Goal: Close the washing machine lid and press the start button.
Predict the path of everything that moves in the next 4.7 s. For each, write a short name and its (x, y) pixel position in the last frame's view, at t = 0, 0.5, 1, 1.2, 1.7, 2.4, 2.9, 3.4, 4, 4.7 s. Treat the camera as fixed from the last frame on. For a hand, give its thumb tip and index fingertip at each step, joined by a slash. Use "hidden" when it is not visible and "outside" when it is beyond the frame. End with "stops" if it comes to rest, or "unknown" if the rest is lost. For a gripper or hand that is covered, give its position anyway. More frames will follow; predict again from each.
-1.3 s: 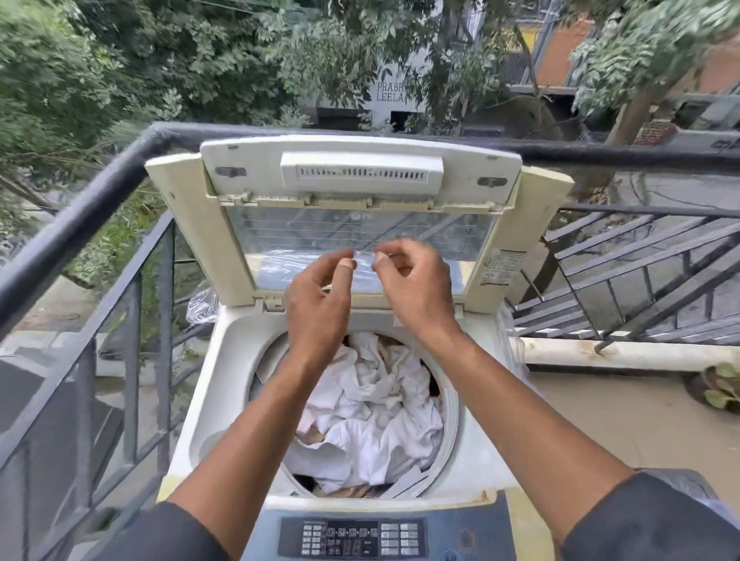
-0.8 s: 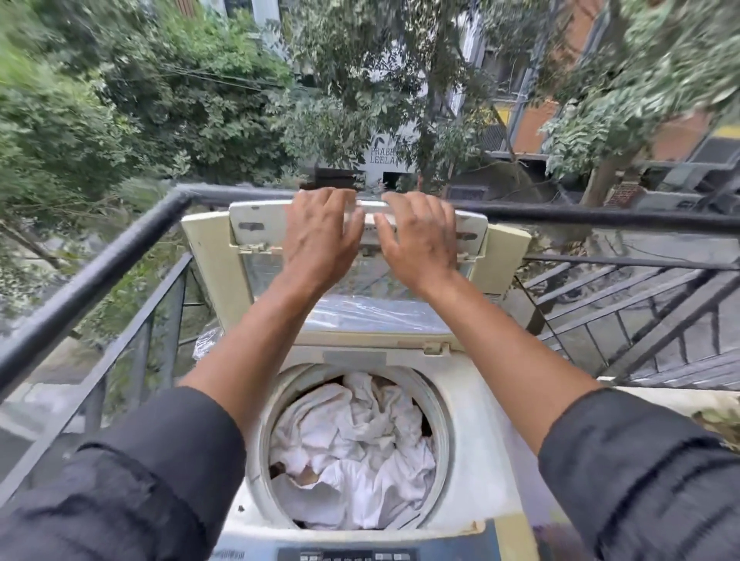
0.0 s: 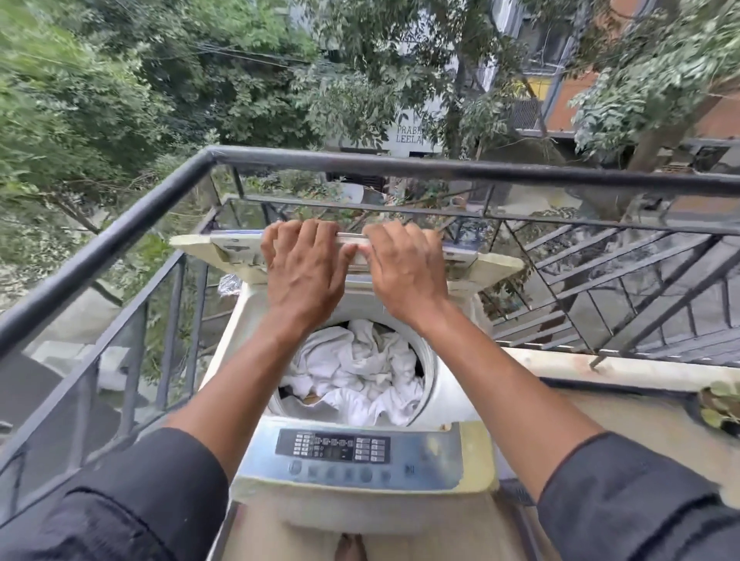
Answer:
blue and cream washing machine lid with window: (349, 254) (343, 319) (345, 340) stops
left hand: (348, 246)/(333, 240) (337, 385)/(329, 367) (332, 448)/(330, 422) (336, 461)/(335, 424) (336, 468)/(339, 414) (340, 398)/(366, 428) stops
right hand: (371, 246)/(374, 240) (364, 383)/(360, 366) (367, 431)/(357, 418) (372, 438)/(355, 419) (366, 459)/(364, 423) (415, 500)/(432, 461) (414, 509)/(431, 449) (421, 520)/(430, 452) (424, 521)/(432, 450) (391, 530)/(389, 455)

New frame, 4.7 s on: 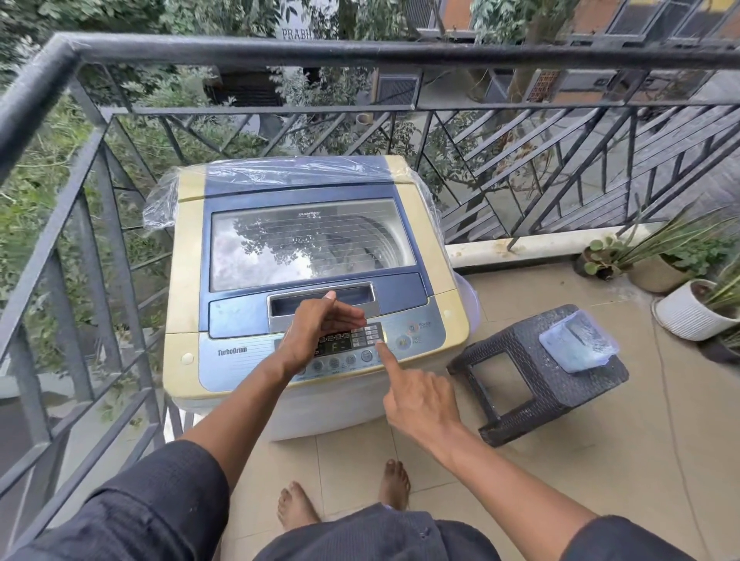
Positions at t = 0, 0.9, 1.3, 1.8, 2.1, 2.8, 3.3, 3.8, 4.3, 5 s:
left hand: (332, 291)/(361, 315) (317, 295)/(348, 317) (319, 293)/(348, 318) (318, 290)/(348, 317) (317, 290)/(348, 317) (317, 296)/(349, 319) (318, 296)/(350, 320) (314, 297)/(347, 319) (317, 295)/(350, 318) (309, 284)/(336, 297)
right hand: (401, 387)/(386, 333) (347, 408)/(321, 354) (341, 414)/(320, 356) (342, 416)/(320, 357) (346, 421)/(320, 361) (382, 405)/(377, 345) (411, 396)/(412, 337) (416, 403)/(410, 339) (423, 395)/(413, 334) (379, 308)/(379, 295)

